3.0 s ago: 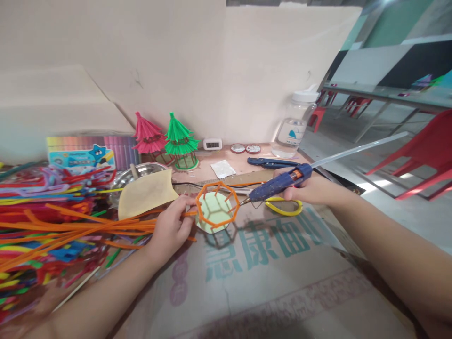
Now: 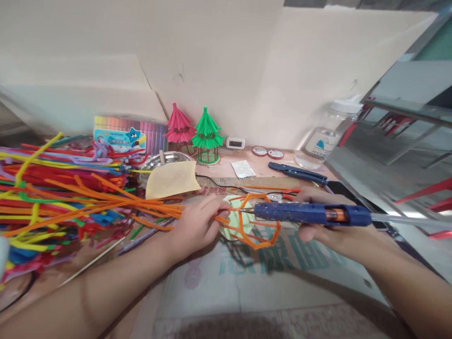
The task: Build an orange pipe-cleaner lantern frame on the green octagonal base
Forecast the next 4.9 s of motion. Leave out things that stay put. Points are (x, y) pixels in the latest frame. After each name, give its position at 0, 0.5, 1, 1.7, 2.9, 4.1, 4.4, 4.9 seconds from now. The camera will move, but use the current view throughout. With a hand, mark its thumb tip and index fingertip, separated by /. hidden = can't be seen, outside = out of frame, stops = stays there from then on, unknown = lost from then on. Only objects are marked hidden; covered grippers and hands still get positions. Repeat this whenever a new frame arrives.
blue hot glue gun: (309, 214) (308, 214) (312, 199) (257, 160) stops
short orange pipe-cleaner crosspiece: (222, 220) (221, 220) (220, 217) (192, 185) (255, 184) (240, 187) (242, 201) (243, 204)
left hand: (222, 213)/(228, 214) (222, 213)/(228, 213) (219, 214)/(228, 212) (195, 185)/(202, 189) (244, 188)/(272, 179) (230, 210)/(235, 204) (234, 212)/(239, 216) (236, 213)/(238, 218)
right hand: (295, 235)/(298, 221) (293, 233)/(299, 222) (298, 211)/(300, 209) (255, 167)/(257, 164) (261, 191)/(255, 194) (248, 197)/(244, 200) (249, 201)/(244, 204) (249, 203)/(244, 209)

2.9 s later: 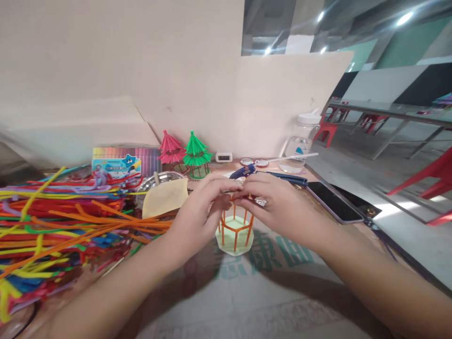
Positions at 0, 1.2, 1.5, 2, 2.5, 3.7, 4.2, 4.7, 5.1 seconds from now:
short orange pipe-cleaner crosspiece: (232, 194) (224, 198) (228, 211) (229, 213) (231, 213) (240, 212) (239, 214) (249, 213) (244, 213)
left hand: (224, 198)/(243, 189) (219, 220)/(224, 214) (224, 222)/(228, 225) (225, 222)/(227, 226) (223, 221)/(228, 226) (248, 208)/(245, 213) (247, 210)/(244, 215) (249, 208)/(254, 214) (246, 209)/(256, 217)
right hand: (237, 200)/(234, 203) (231, 206)/(228, 209) (232, 209)/(228, 212) (233, 211)/(229, 217) (232, 203)/(232, 208) (250, 223)/(246, 228) stops

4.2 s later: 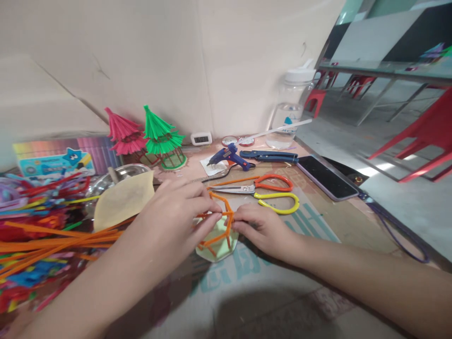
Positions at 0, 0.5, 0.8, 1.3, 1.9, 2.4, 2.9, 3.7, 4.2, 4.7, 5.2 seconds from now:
orange pipe-cleaner lantern frame on green base: (215, 231) (217, 231) (218, 233) (215, 225) (212, 229) (213, 228) (214, 228) (215, 223) (216, 218) (212, 220) (211, 222)
short orange pipe-cleaner crosspiece: (215, 215) (226, 214) (220, 213) (213, 212) (208, 216) (209, 214) (211, 214) (212, 210) (215, 201) (210, 201) (208, 205)
left hand: (221, 213)/(219, 217) (222, 211)/(231, 216) (219, 212)/(234, 219) (174, 197)/(177, 188) (185, 232)/(185, 213) (190, 225)/(190, 213) (186, 225)/(191, 218) (180, 226)/(168, 206) (189, 214)/(185, 215) (186, 226)/(181, 227) (184, 225)/(180, 228)
right hand: (230, 224)/(226, 231) (230, 224)/(225, 229) (230, 224)/(226, 231) (235, 220)/(229, 222) (244, 219)/(238, 212) (236, 222)/(233, 227) (236, 222)/(232, 228) (234, 220)/(228, 225) (235, 212)/(228, 210) (231, 213)/(226, 216) (236, 214)/(230, 214)

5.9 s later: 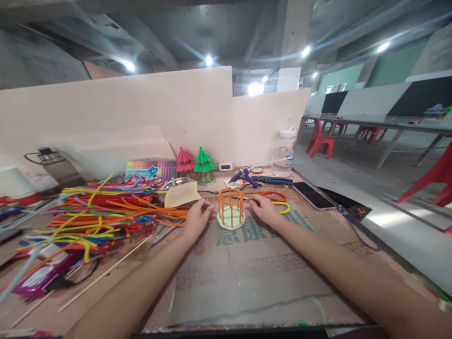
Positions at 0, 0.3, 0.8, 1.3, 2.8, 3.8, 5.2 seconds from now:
orange pipe-cleaner lantern frame on green base: (230, 209) (230, 209) (230, 209) (232, 209) (231, 210) (236, 218) (234, 217)
short orange pipe-cleaner crosspiece: (230, 195) (230, 195) (230, 195) (231, 198) (232, 205) (238, 217) (234, 206)
left hand: (213, 205)/(210, 211) (209, 203)/(209, 210) (214, 208)/(218, 201) (222, 211)/(224, 212) (217, 210)/(220, 211) (222, 216)/(226, 216) (220, 205)/(222, 201)
right hand: (251, 201)/(246, 203) (251, 202)/(246, 204) (253, 189)/(249, 188) (246, 186)/(244, 189) (259, 172)/(264, 183) (239, 200)/(244, 212) (246, 215)/(241, 210)

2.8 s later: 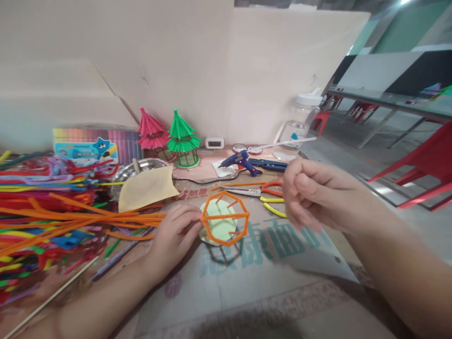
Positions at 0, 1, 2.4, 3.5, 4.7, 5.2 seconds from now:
orange pipe-cleaner lantern frame on green base: (223, 219) (234, 244) (227, 230) (228, 232) (232, 236) (227, 228)
short orange pipe-cleaner crosspiece: (225, 217) (238, 253) (228, 216) (228, 219) (234, 225) (228, 216)
left hand: (201, 220)/(206, 221) (210, 235)/(216, 236) (206, 213)/(209, 204) (178, 180)/(176, 197) (214, 225)/(217, 228) (209, 219)/(214, 219)
right hand: (291, 179)/(295, 200) (242, 220)/(246, 234) (245, 228)/(236, 216) (239, 222)/(237, 226) (239, 216)/(235, 213) (258, 201)/(251, 204)

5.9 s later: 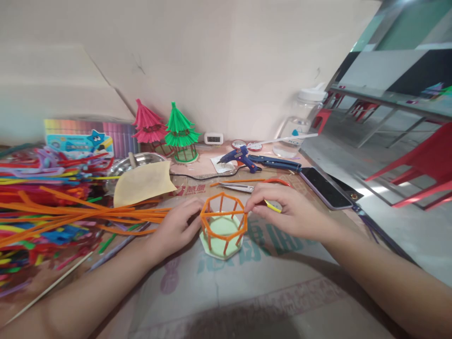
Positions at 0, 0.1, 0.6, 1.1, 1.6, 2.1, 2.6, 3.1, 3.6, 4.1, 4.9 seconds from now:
orange pipe-cleaner lantern frame on green base: (224, 225) (224, 224) (221, 225) (221, 226) (223, 225) (222, 225) (222, 224) (222, 224) (222, 225) (222, 224) (202, 221)
short orange pipe-cleaner crosspiece: (224, 214) (224, 213) (223, 212) (224, 212) (225, 212) (225, 212) (223, 210) (224, 211) (224, 213) (224, 211) (202, 204)
left hand: (207, 215)/(210, 219) (207, 215)/(210, 219) (192, 201)/(196, 209) (202, 211)/(204, 218) (205, 212)/(200, 220) (191, 192)/(195, 202) (189, 203)/(193, 202) (196, 223)/(206, 219) (195, 223)/(202, 217) (192, 226)/(200, 220) (193, 208)/(198, 203)
right hand: (255, 206)/(247, 211) (256, 198)/(250, 196) (247, 218)/(243, 219) (239, 226)/(239, 233) (240, 225)/(237, 230) (241, 223)/(240, 231) (261, 204)/(254, 201) (252, 211)/(245, 214) (252, 215)/(245, 215) (255, 211)/(250, 206) (274, 197)/(264, 187)

